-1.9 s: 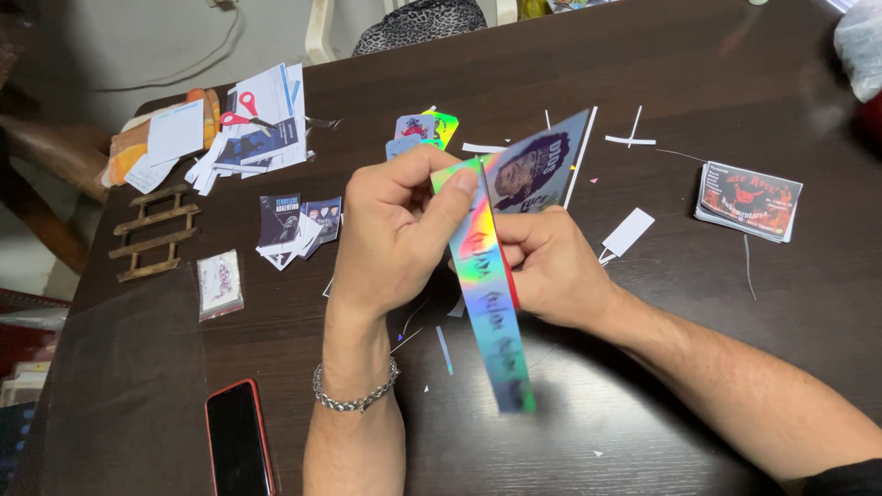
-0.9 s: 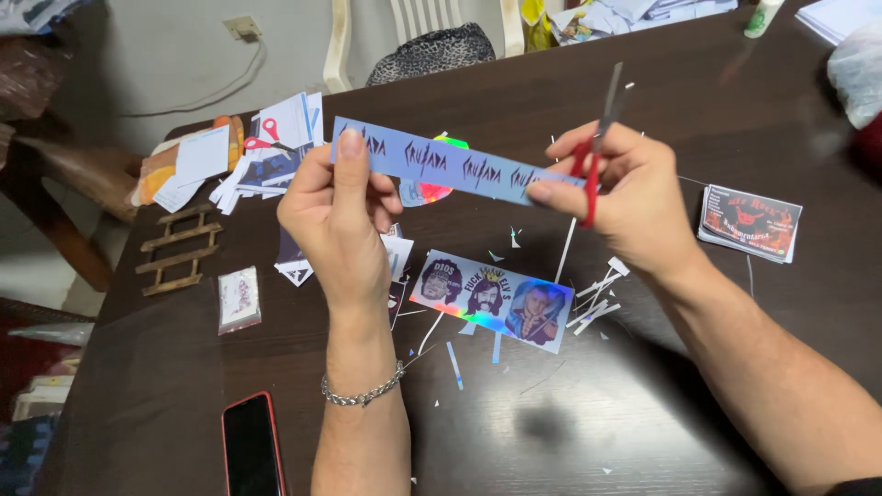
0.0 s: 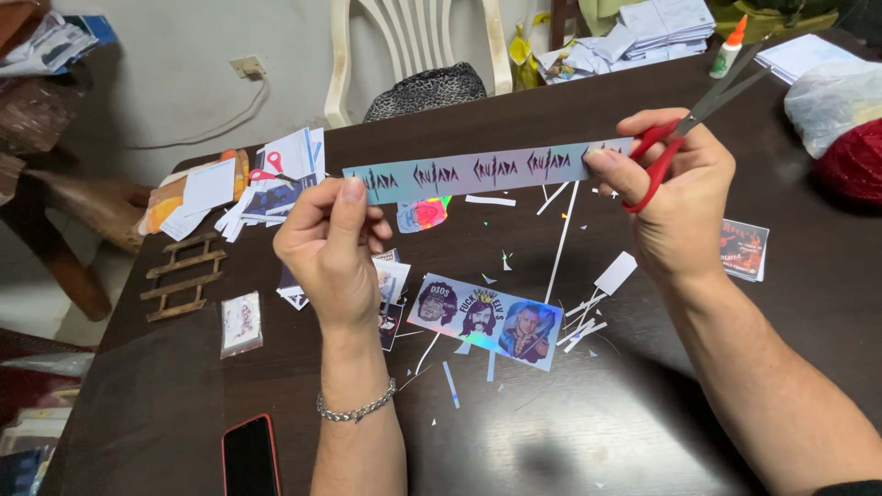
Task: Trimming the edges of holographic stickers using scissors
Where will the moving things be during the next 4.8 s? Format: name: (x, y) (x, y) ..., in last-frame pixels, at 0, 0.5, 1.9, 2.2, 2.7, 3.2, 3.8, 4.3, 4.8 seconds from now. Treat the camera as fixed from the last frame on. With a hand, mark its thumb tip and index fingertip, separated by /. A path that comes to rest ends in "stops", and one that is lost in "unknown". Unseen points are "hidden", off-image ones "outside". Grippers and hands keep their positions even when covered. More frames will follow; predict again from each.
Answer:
red-handled scissors: (681, 134) (615, 166) (513, 237) (512, 237) (512, 237) (515, 237) (514, 228) (591, 179) (498, 252)
holographic lettered sticker strip: (489, 171) (431, 217) (423, 211) (422, 211) (421, 210) (427, 214) (395, 214) (429, 217) (408, 193)
small holographic lettered sticker: hidden hidden hidden hidden hidden (539, 184) (521, 177) (540, 201) (560, 227)
left hand: (354, 184)/(363, 193) (480, 207)/(484, 211) (483, 208)/(467, 187) (479, 206)/(465, 184) (478, 203)/(471, 187) (484, 212)/(472, 194) (476, 196)/(478, 190) (509, 207)/(500, 197) (432, 187)/(425, 177)
right hand: (592, 150)/(621, 131) (545, 199)/(563, 172) (478, 275)/(490, 270) (479, 274)/(485, 263) (476, 274)/(478, 261) (479, 273)/(485, 268) (482, 266)/(488, 270) (526, 203)/(544, 171) (468, 295)/(468, 256)

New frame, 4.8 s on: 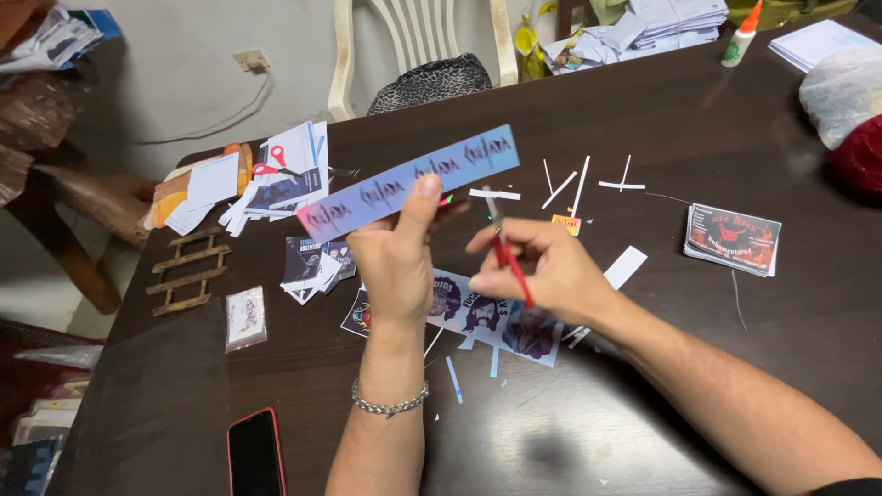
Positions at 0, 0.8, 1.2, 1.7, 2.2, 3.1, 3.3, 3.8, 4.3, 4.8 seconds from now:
red-handled scissors: (502, 245) (515, 228) (515, 228) (515, 228) (519, 227) (592, 164) (514, 224) stops
holographic lettered sticker strip: (409, 185) (450, 194) (450, 195) (448, 194) (436, 202) (452, 185) (430, 172) (471, 184) (472, 184) (456, 196)
left hand: (434, 179)/(428, 168) (481, 190)/(468, 175) (479, 190)/(468, 177) (483, 193)/(472, 178) (487, 195)/(475, 181) (461, 200)/(454, 188) (440, 181)/(435, 170) (491, 191)/(484, 184) (497, 191)/(489, 185) (499, 197)/(492, 190)
right hand: (471, 288)/(472, 249) (479, 260)/(490, 256) (480, 259)/(491, 253) (480, 264)/(488, 259) (482, 261)/(490, 260) (530, 187)/(544, 162) (478, 262)/(476, 232) (473, 261)/(482, 253) (476, 263)/(478, 253) (480, 262)/(486, 258)

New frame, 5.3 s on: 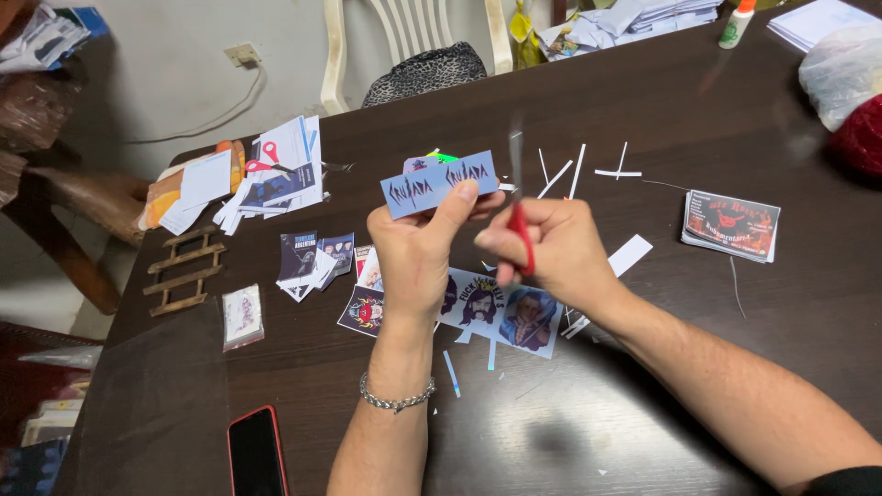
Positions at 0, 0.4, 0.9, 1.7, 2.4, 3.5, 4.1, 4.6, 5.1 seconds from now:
red-handled scissors: (517, 204) (581, 164) (566, 166) (500, 227) (500, 225) (495, 229) (497, 230) (493, 252) (617, 138)
holographic lettered sticker strip: (440, 185) (481, 222) (491, 201) (484, 171) (487, 174) (483, 185) (459, 195) (412, 178) (480, 194)
small holographic lettered sticker: (550, 204) (565, 233) (583, 267) stops
small holographic lettered sticker: hidden hidden hidden hidden hidden hidden (512, 185) (528, 245) (542, 300)
left hand: (483, 184)/(484, 181) (504, 239)/(499, 227) (473, 216)/(473, 212) (486, 189)/(486, 200) (483, 192)/(484, 204) (480, 188)/(482, 201) (481, 186)/(484, 198) (429, 171)/(420, 174) (489, 201)/(460, 168)
right hand: (479, 243)/(485, 243) (513, 198)/(535, 145) (508, 203)/(525, 164) (472, 263)/(478, 246) (471, 260)/(475, 254) (465, 263)/(473, 264) (463, 261)/(475, 272) (478, 302)/(480, 288) (563, 193)/(566, 166)

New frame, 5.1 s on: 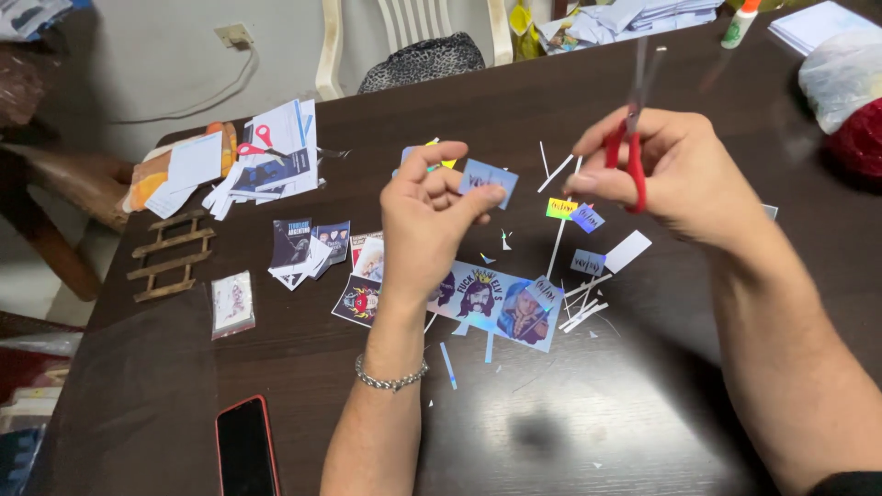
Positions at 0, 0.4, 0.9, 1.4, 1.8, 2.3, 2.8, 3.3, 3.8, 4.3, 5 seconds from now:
red-handled scissors: (631, 130) (598, 148) (581, 157) (589, 152) (599, 154) (611, 142) (591, 155) (552, 170) (517, 205) (601, 156) (598, 155)
holographic lettered sticker strip: (488, 183) (510, 196) (503, 172) (508, 191) (511, 180) (500, 177) (499, 179) (465, 164) (483, 174) (491, 175) (499, 180)
left hand: (498, 191)/(468, 156) (526, 207)/(491, 161) (504, 180)/(505, 185) (491, 188)/(491, 187) (500, 183)/(496, 173) (485, 176)/(493, 178) (478, 174)/(485, 175) (480, 164)/(484, 167) (503, 161)/(509, 163) (512, 181)/(499, 169) (465, 180)/(466, 160)
right hand: (574, 185)/(577, 158) (540, 196)/(549, 163) (519, 205)/(531, 161) (524, 193)/(542, 157) (526, 182)/(551, 155) (548, 155)/(555, 143) (521, 183)/(543, 158) (506, 208)/(506, 191) (486, 244)/(488, 226) (528, 177)/(546, 151) (524, 179)/(547, 155)

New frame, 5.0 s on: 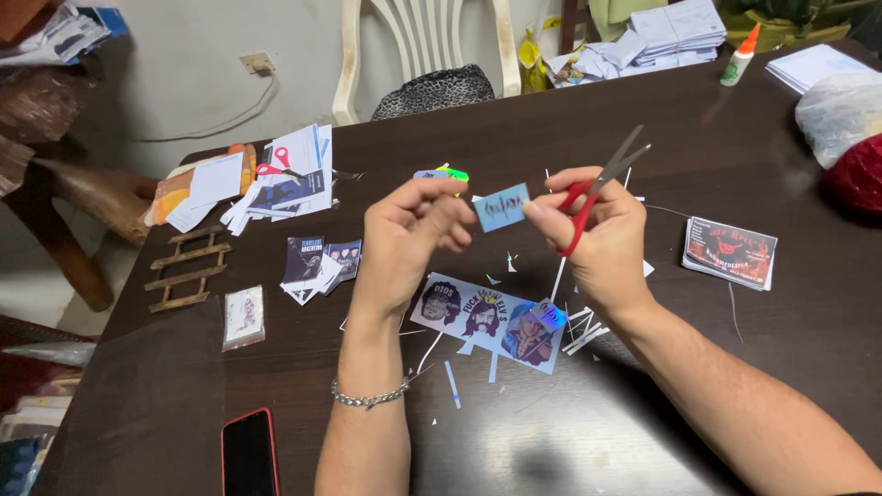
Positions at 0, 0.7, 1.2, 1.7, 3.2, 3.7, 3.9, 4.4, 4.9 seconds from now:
red-handled scissors: (595, 187) (594, 186) (576, 197) (561, 206) (516, 236) (509, 239) (510, 242) (505, 252) (501, 252)
holographic lettered sticker strip: (502, 208) (490, 218) (494, 213) (482, 222) (469, 207) (460, 203) (451, 215) (456, 226) (456, 230)
left hand: (470, 208)/(471, 189) (482, 216)/(483, 214) (417, 172)/(464, 202) (504, 227)/(500, 220) (494, 193)/(495, 190) (477, 197)/(486, 204) (475, 213)/(474, 212) (476, 229)/(477, 227) (481, 235)/(484, 233)
right hand: (526, 208)/(548, 186) (533, 200)/(544, 188) (513, 223)/(532, 199) (497, 234)/(515, 204) (478, 271)/(489, 274) (483, 281)/(487, 260) (487, 284)/(491, 266) (490, 294)/(492, 277) (488, 294)/(488, 278)

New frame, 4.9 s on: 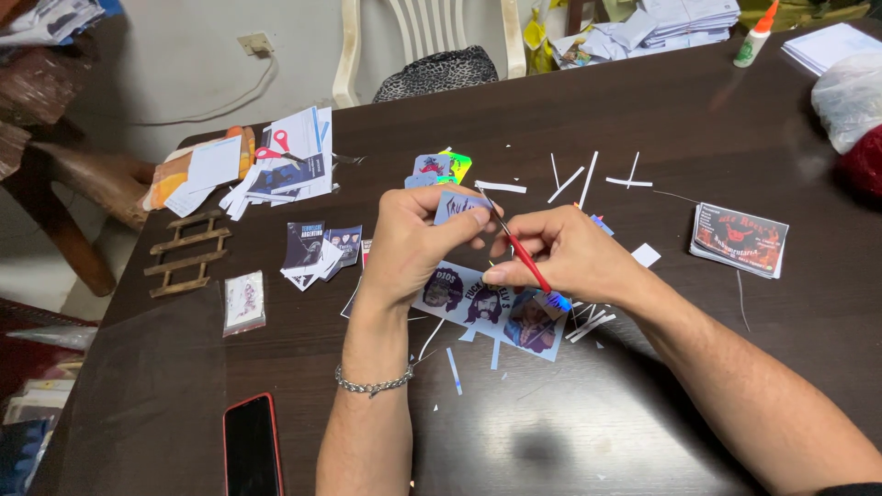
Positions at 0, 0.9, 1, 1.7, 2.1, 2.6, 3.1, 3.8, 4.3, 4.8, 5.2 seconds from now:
red-handled scissors: (507, 234) (551, 193) (582, 181) (538, 191) (512, 222) (511, 226) (519, 214) (513, 219) (511, 219) (519, 214) (567, 190)
holographic lettered sticker strip: (462, 211) (465, 217) (480, 225) (476, 203) (478, 206) (476, 208) (473, 204) (468, 188) (470, 189) (470, 189) (511, 222)
left hand: (488, 216)/(491, 215) (492, 226)/(491, 223) (499, 240)/(498, 236) (488, 200)/(491, 198) (499, 196)/(500, 194) (498, 197)/(498, 197) (496, 196)/(497, 196) (499, 195)/(498, 193) (499, 203)/(497, 202) (500, 202)/(500, 198) (514, 248)/(510, 243)
right hand: (494, 277)/(494, 261) (502, 226)/(511, 221) (511, 211)/(526, 182) (502, 235)/(507, 210) (489, 265)/(495, 250) (490, 266)/(495, 254) (488, 255)/(500, 253) (489, 263)/(493, 244) (487, 261)/(494, 251) (486, 256)/(498, 256) (509, 224)/(528, 179)

